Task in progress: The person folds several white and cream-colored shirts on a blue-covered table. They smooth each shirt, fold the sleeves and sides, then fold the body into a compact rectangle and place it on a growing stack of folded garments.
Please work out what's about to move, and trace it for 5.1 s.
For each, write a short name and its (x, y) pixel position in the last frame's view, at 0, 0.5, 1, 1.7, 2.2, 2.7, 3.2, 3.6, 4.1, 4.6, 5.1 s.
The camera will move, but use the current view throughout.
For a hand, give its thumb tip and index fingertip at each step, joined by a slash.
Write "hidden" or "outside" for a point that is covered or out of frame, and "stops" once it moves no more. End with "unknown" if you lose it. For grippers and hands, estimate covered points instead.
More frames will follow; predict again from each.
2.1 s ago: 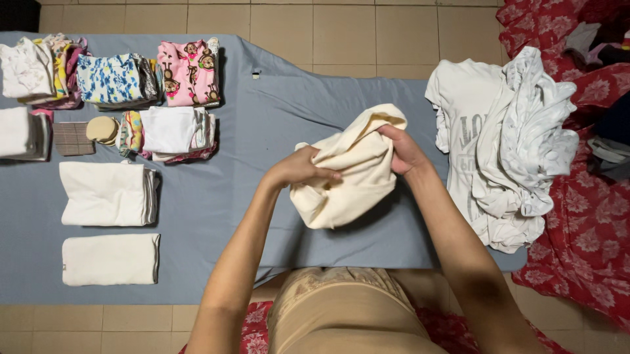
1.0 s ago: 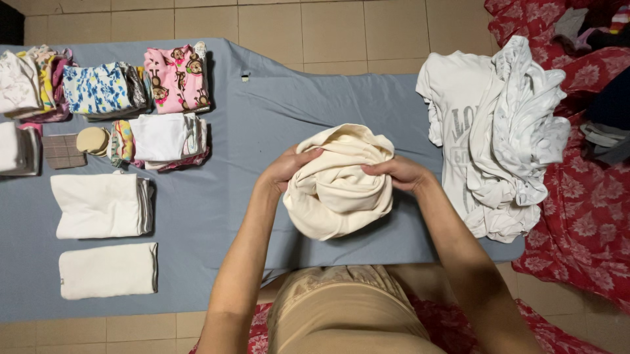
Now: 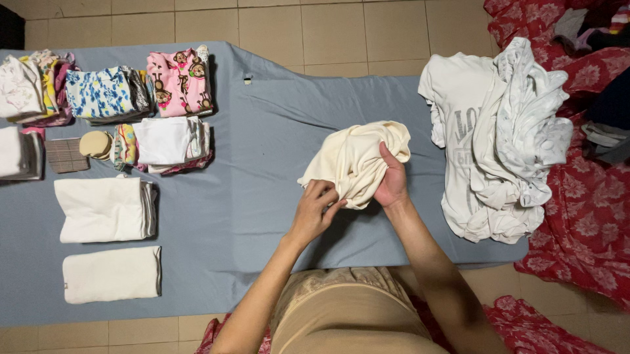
cream T-shirt: (356, 163) (355, 165) (359, 166) (353, 161) (314, 167) (318, 184) (308, 181) (315, 182) (373, 203) (372, 223) (373, 223)
left hand: (345, 201)/(333, 200) (341, 167)/(338, 175) (341, 159)/(348, 168) (332, 183)/(328, 144) (250, 135)/(251, 131) (268, 157)/(266, 149) (331, 213)/(328, 208) (314, 199)/(310, 186) (349, 202)/(342, 181) (354, 188)/(358, 187) (360, 183)/(357, 178)
right hand: (385, 143)/(365, 134) (365, 160)/(354, 142) (359, 168)/(353, 147) (368, 145)/(359, 138) (374, 183)/(371, 165) (381, 168)/(397, 162) (328, 197)/(327, 203) (366, 185)/(348, 176) (407, 188)/(373, 181) (411, 233)/(402, 200) (394, 218)/(376, 206)

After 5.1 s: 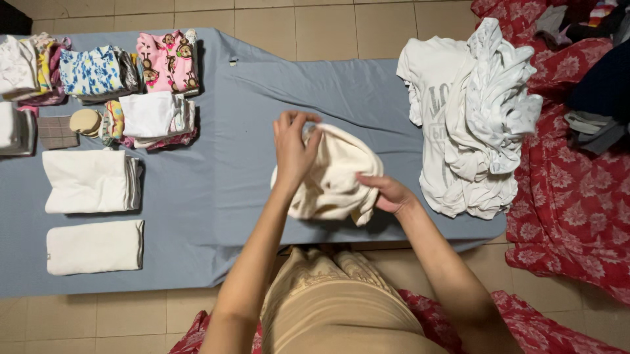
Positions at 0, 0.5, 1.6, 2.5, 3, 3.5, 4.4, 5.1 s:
cream T-shirt: (335, 177) (349, 171) (349, 166) (339, 165) (337, 169) (311, 160) (314, 128) (327, 121)
left hand: (317, 132)/(313, 126) (340, 187)/(339, 186) (323, 151)/(333, 174) (292, 158)/(300, 157) (327, 159)/(331, 154) (219, 126)/(232, 131) (220, 78)/(211, 74) (310, 192)/(289, 174)
right hand: (358, 176)/(343, 168) (371, 153)/(359, 151) (390, 141)/(366, 134) (381, 147)/(363, 138) (348, 159)/(334, 151) (394, 159)/(382, 149) (438, 94)/(427, 95) (358, 164)/(361, 172)

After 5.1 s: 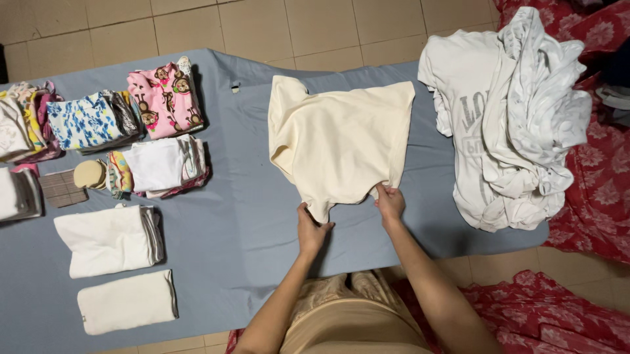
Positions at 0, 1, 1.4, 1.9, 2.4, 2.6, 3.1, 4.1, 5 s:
cream T-shirt: (340, 143) (329, 143) (335, 159) (334, 156) (330, 155) (330, 151) (330, 175) (332, 189) (334, 187)
left hand: (330, 224)/(306, 207) (218, 166)/(217, 171) (285, 187)/(282, 184) (302, 194)/(288, 189) (293, 191)/(288, 193) (255, 192)/(255, 198) (280, 274)/(277, 268) (253, 236)/(253, 234) (243, 180)/(239, 172)
right hand: (376, 185)/(380, 192) (447, 144)/(433, 142) (417, 186)/(416, 186) (412, 189)/(409, 188) (401, 170)/(394, 170) (425, 154)/(417, 155) (413, 224)/(414, 220) (419, 220)/(416, 216) (400, 133)/(404, 137)

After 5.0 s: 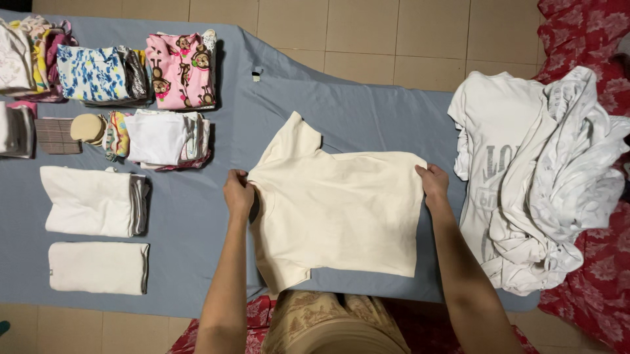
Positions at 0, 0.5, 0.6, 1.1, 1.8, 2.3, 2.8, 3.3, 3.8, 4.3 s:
cream T-shirt: (337, 209) (344, 208) (344, 207) (338, 204) (339, 202) (335, 200) (336, 205) (337, 211) (357, 119) (344, 182)
left hand: (246, 183)/(243, 174) (276, 163)/(270, 157) (273, 160)/(271, 158) (258, 144)/(254, 138) (282, 113)/(279, 110) (265, 133)/(257, 131) (267, 168)/(255, 172) (251, 170)/(259, 171) (201, 127)/(207, 124) (264, 233)/(255, 230)
right hand: (417, 167)/(420, 171) (431, 152)/(421, 153) (424, 153)/(415, 154) (420, 146)/(424, 148) (393, 116)/(397, 115) (392, 120)/(398, 117) (407, 168)/(416, 153) (427, 177)/(419, 180) (505, 138)/(495, 130) (415, 235)/(426, 231)

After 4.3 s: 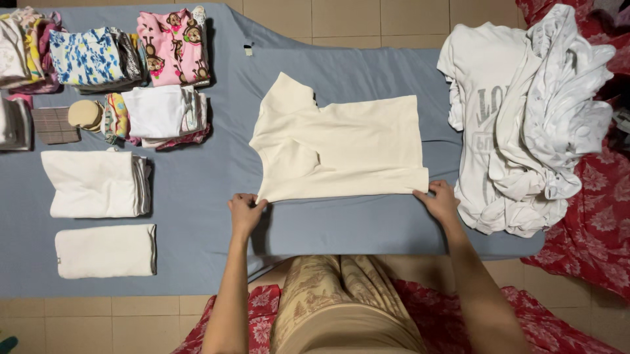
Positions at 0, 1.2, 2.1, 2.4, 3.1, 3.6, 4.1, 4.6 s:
cream T-shirt: (340, 148) (333, 150) (333, 150) (339, 150) (339, 147) (337, 163) stops
left hand: (266, 202)/(257, 201) (302, 179)/(300, 173) (280, 130)/(282, 126) (269, 112)/(260, 110) (267, 107)/(262, 109) (272, 144)/(269, 157) (267, 162)/(270, 150) (265, 169)/(264, 150)
right hand: (414, 191)/(424, 188) (303, 167)/(306, 158) (386, 121)/(387, 115) (407, 109)/(415, 107) (408, 102)/(407, 106) (410, 133)/(413, 129) (407, 153)/(405, 134) (405, 151)/(408, 134)

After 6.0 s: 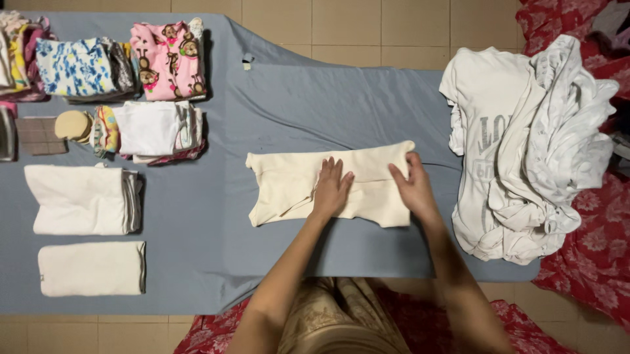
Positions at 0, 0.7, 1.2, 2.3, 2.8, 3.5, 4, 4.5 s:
cream T-shirt: (332, 185) (291, 187) (289, 186) (287, 189) (350, 177) (350, 202) (350, 199) (346, 203)
left hand: (352, 176)/(341, 160) (263, 188)/(267, 175) (251, 192)/(250, 173) (302, 170)/(303, 160) (315, 199)/(318, 196) (331, 201)/(322, 200) (332, 206)/(332, 200) (322, 222)/(322, 217)
right hand: (391, 166)/(397, 159) (306, 193)/(309, 171) (307, 190)/(311, 165) (317, 208)/(322, 197) (382, 227)/(370, 218) (369, 200)/(371, 198) (378, 201)/(372, 197) (374, 224)/(368, 221)

